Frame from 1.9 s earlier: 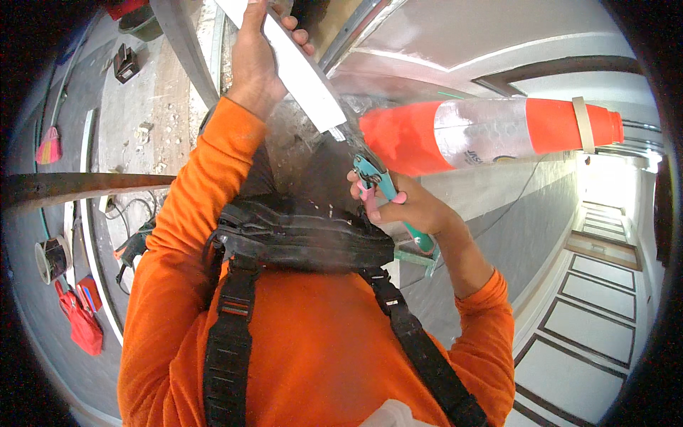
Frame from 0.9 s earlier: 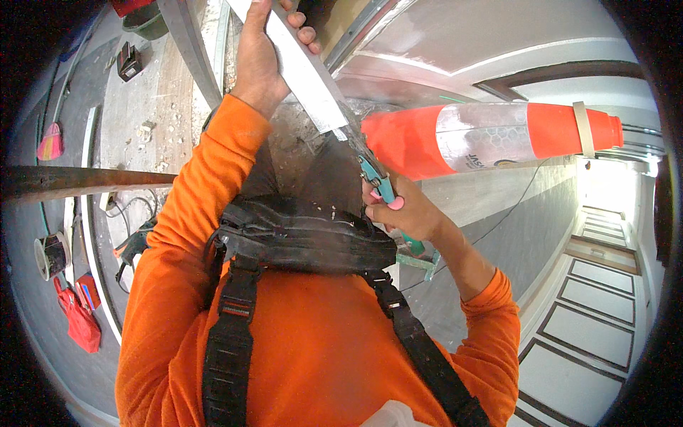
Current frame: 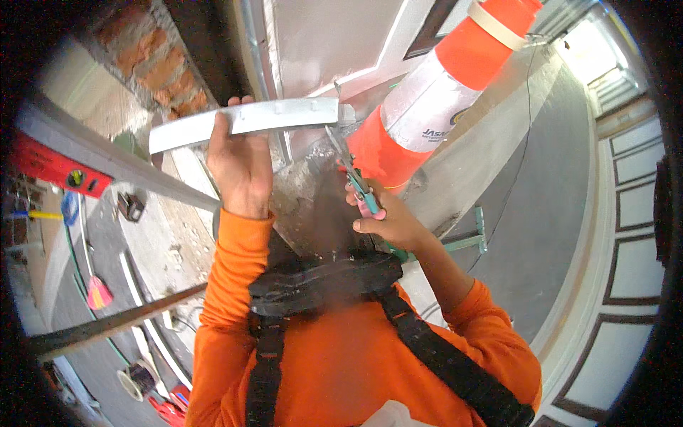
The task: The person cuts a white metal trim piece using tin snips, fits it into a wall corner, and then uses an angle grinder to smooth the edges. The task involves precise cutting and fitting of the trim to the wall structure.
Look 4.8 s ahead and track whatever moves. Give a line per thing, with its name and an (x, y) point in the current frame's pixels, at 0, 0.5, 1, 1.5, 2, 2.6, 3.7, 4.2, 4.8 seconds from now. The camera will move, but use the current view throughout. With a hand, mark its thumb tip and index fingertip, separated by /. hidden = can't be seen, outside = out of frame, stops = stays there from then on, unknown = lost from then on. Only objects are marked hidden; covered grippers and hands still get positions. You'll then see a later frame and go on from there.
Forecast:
white metal trim piece: (245, 117) (245, 108) (241, 123) (254, 155) (202, 169) (190, 170) (192, 200) (173, 198) (172, 224)
teal and pink tin snips: (362, 190) (385, 180) (367, 171) (363, 178) (382, 201) (368, 200) (320, 159) (335, 163) (333, 163)
left hand: (216, 117)/(228, 104) (214, 108)/(225, 93) (219, 122)/(214, 104) (218, 146)/(235, 140) (187, 157)/(192, 140) (172, 160)/(176, 136) (235, 158)/(181, 166) (204, 165)/(158, 157) (219, 186)/(167, 161)
right hand: (360, 228)/(352, 188) (376, 221)/(377, 179) (360, 206)/(360, 166) (370, 203)/(372, 160) (387, 238)/(380, 193) (370, 227)/(364, 207) (313, 183)/(329, 145) (327, 188)/(337, 165) (331, 192)/(343, 147)

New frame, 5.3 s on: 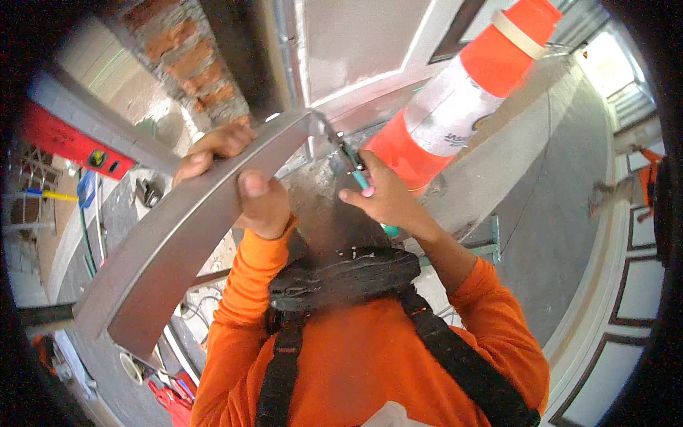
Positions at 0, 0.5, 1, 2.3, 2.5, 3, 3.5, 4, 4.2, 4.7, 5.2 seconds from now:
white metal trim piece: (205, 208) (205, 167) (195, 170) (217, 142) (225, 148) (213, 140) (214, 128) (221, 117) (210, 119) (211, 118) (200, 118)
teal and pink tin snips: (354, 169) (338, 170) (358, 176) (371, 181) (379, 179) (383, 198) (379, 188) (370, 194) (372, 191) (355, 195) (346, 200)
left hand: (251, 172)/(199, 155) (218, 150)/(188, 130) (216, 155)/(187, 127) (187, 130)/(198, 121) (199, 137)/(210, 130) (189, 140)/(212, 120) (167, 122)/(200, 104) (178, 98)/(209, 89) (157, 109)/(202, 85) (149, 112)/(199, 79) (136, 122)/(181, 78)
right hand: (344, 192)/(354, 159) (334, 191)/(345, 175) (351, 199)/(357, 177) (368, 203)/(369, 166) (379, 199)/(382, 161) (393, 233)/(382, 203) (385, 216)/(377, 196) (375, 227)/(360, 203) (380, 223)/(366, 199) (360, 229)/(341, 206) (351, 236)/(333, 207)

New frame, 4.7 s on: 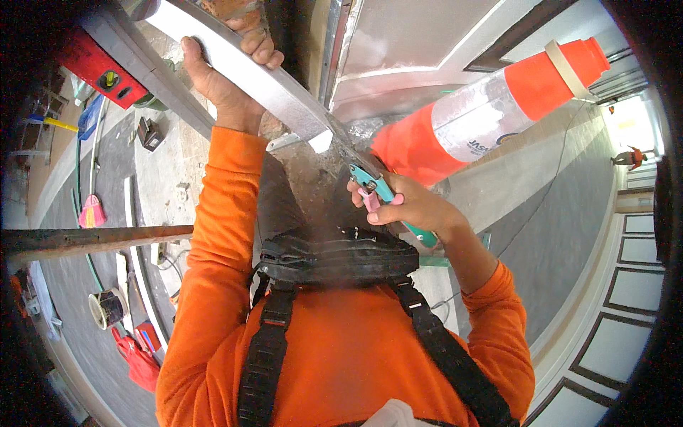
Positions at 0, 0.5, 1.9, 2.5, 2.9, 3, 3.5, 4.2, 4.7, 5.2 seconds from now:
white metal trim piece: (243, 68) (232, 66) (243, 56) (237, 49) (237, 51) (239, 50) (247, 34) (257, 37) (261, 37) (291, 15)
teal and pink tin snips: (371, 185) (360, 187) (361, 176) (357, 172) (358, 173) (359, 172) (366, 174) (374, 166) (371, 167) (377, 150)
left hand: (179, 47)/(242, 25) (161, 55)/(224, 19) (163, 19)/outside (164, 5)/outside (166, 6)/outside (170, 4)/outside outside outside outside (295, 6)/outside
right hand: (368, 220)/(354, 192) (357, 225)/(344, 191) (354, 219)/(340, 181) (354, 213)/(342, 184) (353, 209)/(354, 189) (352, 210)/(356, 191) (358, 210)/(350, 178) (371, 199)/(362, 167) (368, 195)/(372, 182) (372, 178)/(380, 174)

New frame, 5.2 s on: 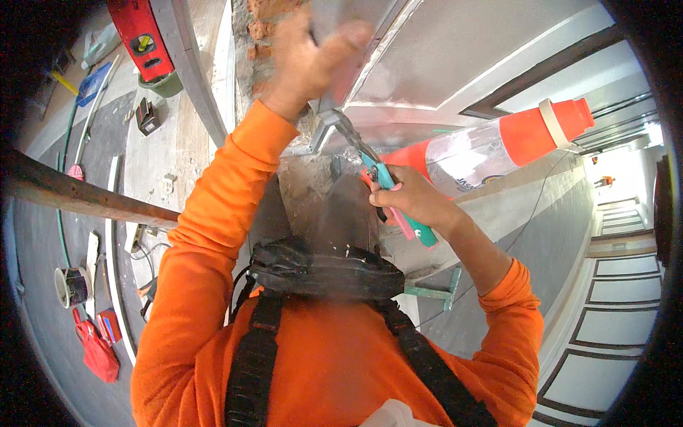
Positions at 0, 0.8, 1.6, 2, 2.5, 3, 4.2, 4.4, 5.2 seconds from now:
white metal trim piece: (344, 37) (318, 28) (323, 125) (328, 120) (325, 119) (326, 118) (313, 125) (314, 130) (296, 111)
teal and pink tin snips: (379, 174) (374, 191) (429, 169) (408, 154) (407, 144) (396, 137) (385, 143) (383, 145) (404, 172)
left hand: (357, 32)/(356, 19) (330, 22)/(322, 19) (309, 83)/(317, 91) (307, 93)/(314, 98) (297, 93)/(305, 100) (303, 94)/(311, 97) (295, 84)/(300, 91) (298, 82)/(302, 89) (279, 81)/(284, 81)
right hand: (371, 198)/(377, 196) (368, 218)/(371, 193) (422, 189)/(449, 153) (411, 177)/(430, 133) (415, 167)/(427, 121) (406, 159)/(417, 117) (392, 166)/(397, 126) (395, 168)/(399, 133) (399, 196)/(416, 159)

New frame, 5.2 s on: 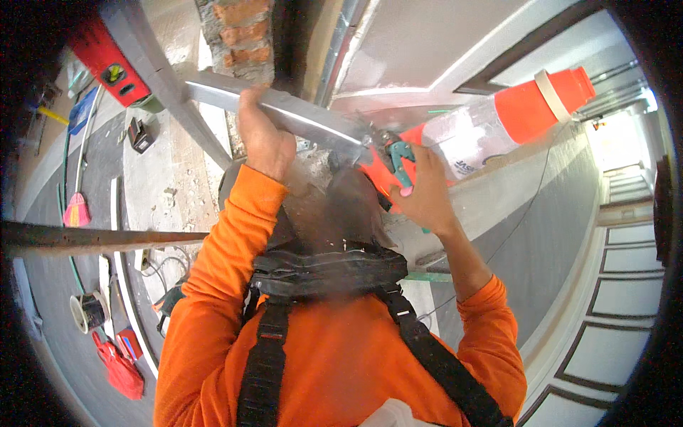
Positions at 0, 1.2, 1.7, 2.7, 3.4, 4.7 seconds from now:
white metal trim piece: (277, 111) (199, 114) (224, 70) (183, 110) (181, 110) (249, 59)
teal and pink tin snips: (398, 158) (367, 130) (304, 204) (354, 128) (363, 110) (301, 212)
left hand: (255, 84)/(261, 83) (210, 77)/(158, 59) (237, 56)/(217, 54) (133, 148)/(144, 81) (114, 161)/(113, 97) (243, 61)/(241, 31)
right hand: (396, 183)/(410, 144) (352, 156)/(368, 146) (300, 206)/(296, 186) (345, 157)/(362, 107) (347, 136)/(367, 100) (330, 75)/(300, 74)

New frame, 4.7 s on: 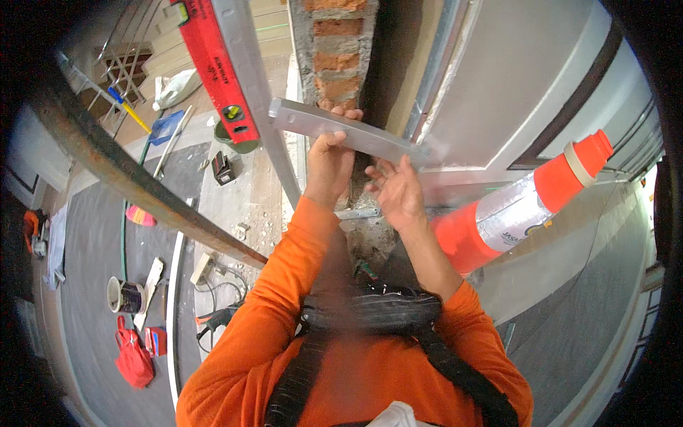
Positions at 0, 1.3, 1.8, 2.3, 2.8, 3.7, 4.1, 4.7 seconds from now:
white metal trim piece: (347, 132) (371, 138) (368, 104) (358, 90) (345, 130) (340, 131) (343, 147) (345, 134)
left hand: (343, 134)/(340, 108) (242, 218)/(247, 213) (267, 163)/(255, 144) (271, 147)/(262, 134) (276, 149)/(264, 131) (287, 135)/(279, 125) (291, 135)/(279, 118) (297, 148)/(286, 138)
right hand: (407, 155)/(383, 151) (351, 129)/(374, 104) (328, 114)/(314, 87) (307, 97)/(300, 86) (312, 133)/(301, 107) (316, 129)/(308, 108) (331, 150)/(331, 126) (316, 139)/(309, 124)

